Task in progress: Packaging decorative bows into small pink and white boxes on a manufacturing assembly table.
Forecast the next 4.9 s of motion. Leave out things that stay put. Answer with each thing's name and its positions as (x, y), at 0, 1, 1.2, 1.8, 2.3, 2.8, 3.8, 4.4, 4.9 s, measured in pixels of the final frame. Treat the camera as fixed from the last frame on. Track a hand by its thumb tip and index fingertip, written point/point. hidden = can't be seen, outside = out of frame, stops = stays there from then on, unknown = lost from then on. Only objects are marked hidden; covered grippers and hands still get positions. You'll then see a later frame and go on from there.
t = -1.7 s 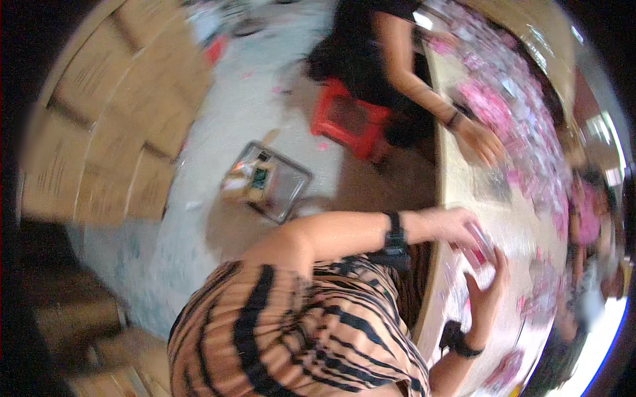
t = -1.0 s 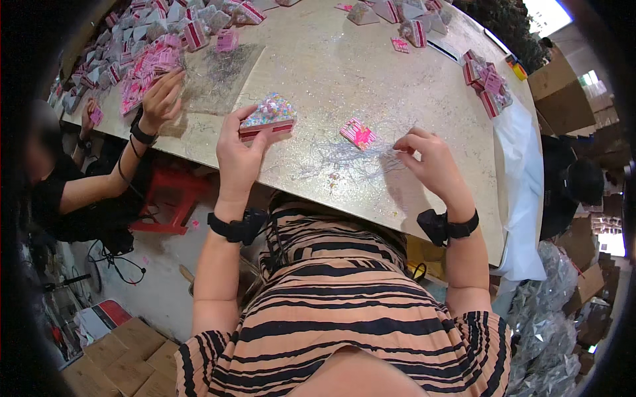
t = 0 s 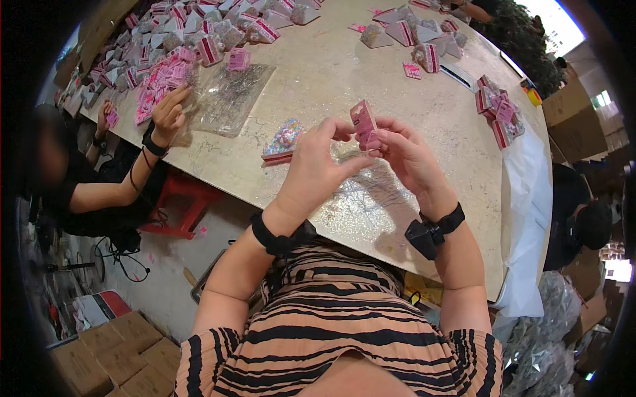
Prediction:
pink paper hang tag: (365, 125) (296, 143) (273, 141) (248, 152) (252, 129) (327, 136) (214, 162) (188, 171) (260, 154)
thin silver string: hidden hidden hidden hidden (394, 104) (331, 99) hidden hidden (324, 136)
left hand: (365, 159)/(352, 132) (262, 121)/(266, 124) (242, 123)/(249, 122) (220, 140)/(224, 138) (235, 118)/(243, 111) (328, 99)/(333, 99) (211, 151)/(210, 148) (226, 152)/(221, 153) (255, 140)/(250, 139)
right hand: (379, 132)/(368, 121) (454, 164)/(453, 153) (413, 201)/(413, 162) (387, 184)/(384, 177) (414, 115)/(401, 99) (334, 110)/(317, 92) (370, 117)/(359, 106) (357, 127)/(346, 118) (334, 140)/(326, 127)

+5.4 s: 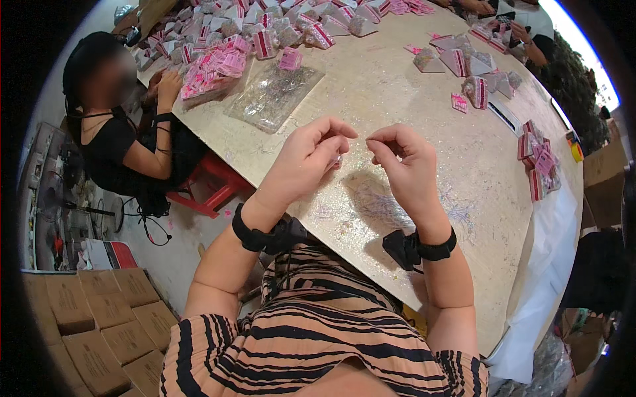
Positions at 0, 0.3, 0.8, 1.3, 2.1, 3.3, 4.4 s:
pink paper hang tag: (336, 161) (357, 154) (368, 148) (366, 151) (367, 150) hidden hidden
thin silver string: (364, 140) (366, 134) (373, 127) (373, 129) (375, 130) (385, 128) (364, 142)
left hand: (341, 143)/(350, 140) (350, 141)/(370, 128) (358, 132)/(367, 123) (366, 133)/(365, 131) (330, 138)/(327, 131) (372, 125)/(377, 121) (355, 142)/(354, 138)
right hand: (372, 145)/(373, 143) (375, 138)/(373, 137) (388, 129)/(381, 125) (381, 130)/(378, 128) (383, 129)/(380, 129) (396, 121)/(393, 122) (372, 149)/(371, 142)

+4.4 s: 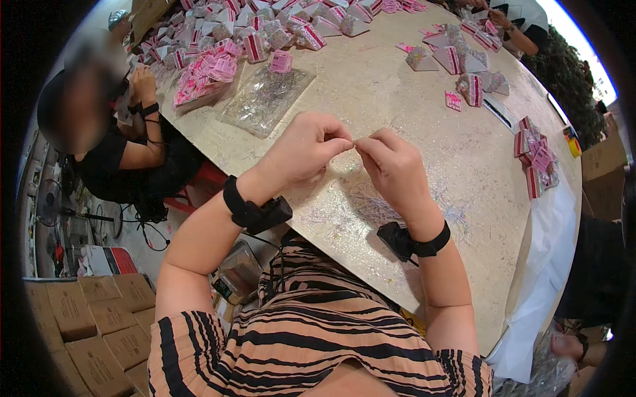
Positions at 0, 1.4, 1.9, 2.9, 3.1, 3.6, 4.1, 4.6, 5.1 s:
glittery cake-slice ornament: hidden (330, 143) (331, 142) (329, 151) (314, 148) (303, 154) (303, 155) (303, 155) (317, 148)
thin silver string: (355, 144) (345, 155) hidden hidden hidden hidden hidden hidden (342, 157)
left hand: (346, 144)/(345, 141) (330, 160)/(330, 129) (328, 161)/(332, 127) (336, 160)/(335, 131) (320, 157)/(317, 133) (296, 158)/(292, 143) (295, 151)/(294, 148) (291, 141)/(287, 134) (325, 168)/(320, 126)
right hand: (363, 151)/(361, 143) (353, 162)/(353, 156) (353, 164)/(352, 159) (358, 162)/(359, 157) (364, 157)/(366, 153) (367, 155)/(370, 155) (366, 156)/(370, 155) (368, 156)/(369, 155) (356, 161)/(356, 157)

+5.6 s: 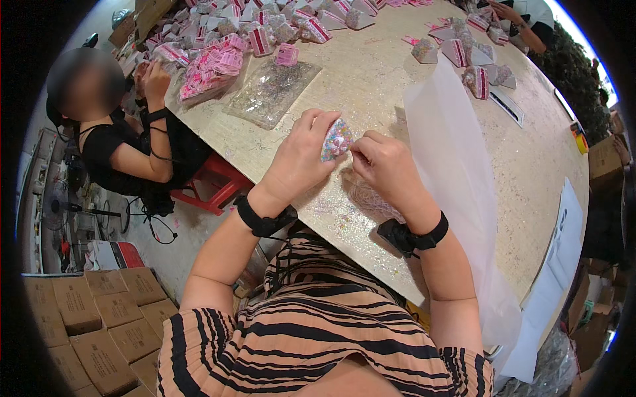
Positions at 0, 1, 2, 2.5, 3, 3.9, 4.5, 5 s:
glittery cake-slice ornament: (336, 140) (334, 134) (335, 130) (336, 130) (338, 133) (339, 136) (339, 137) (401, 107)
right hand: (358, 156)/(357, 150) (361, 157)/(361, 153) (364, 155)/(366, 151) (365, 150)/(367, 148) (366, 146)/(368, 143) (362, 145)/(362, 143) (353, 151)/(361, 153) (415, 97)/(418, 106)

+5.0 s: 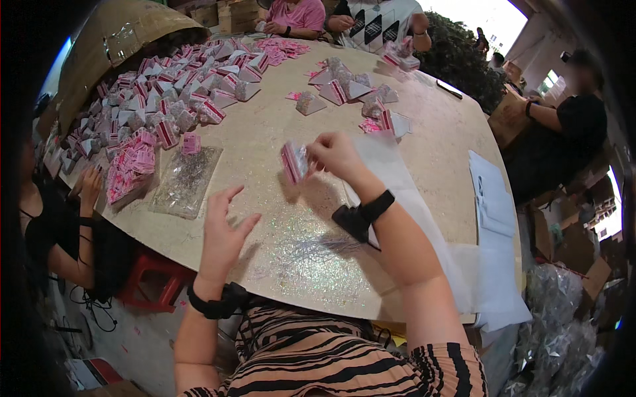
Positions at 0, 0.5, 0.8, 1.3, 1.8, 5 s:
white tissue paper sheet: (402, 203) (386, 191) (451, 194) (436, 200) stops
left hand: (256, 219)/(240, 188) (231, 228)/(232, 220) (227, 229)/(227, 222) unknown
right hand: (305, 150)/(310, 156) (407, 175)/(414, 173) (471, 171)/(473, 170) unknown

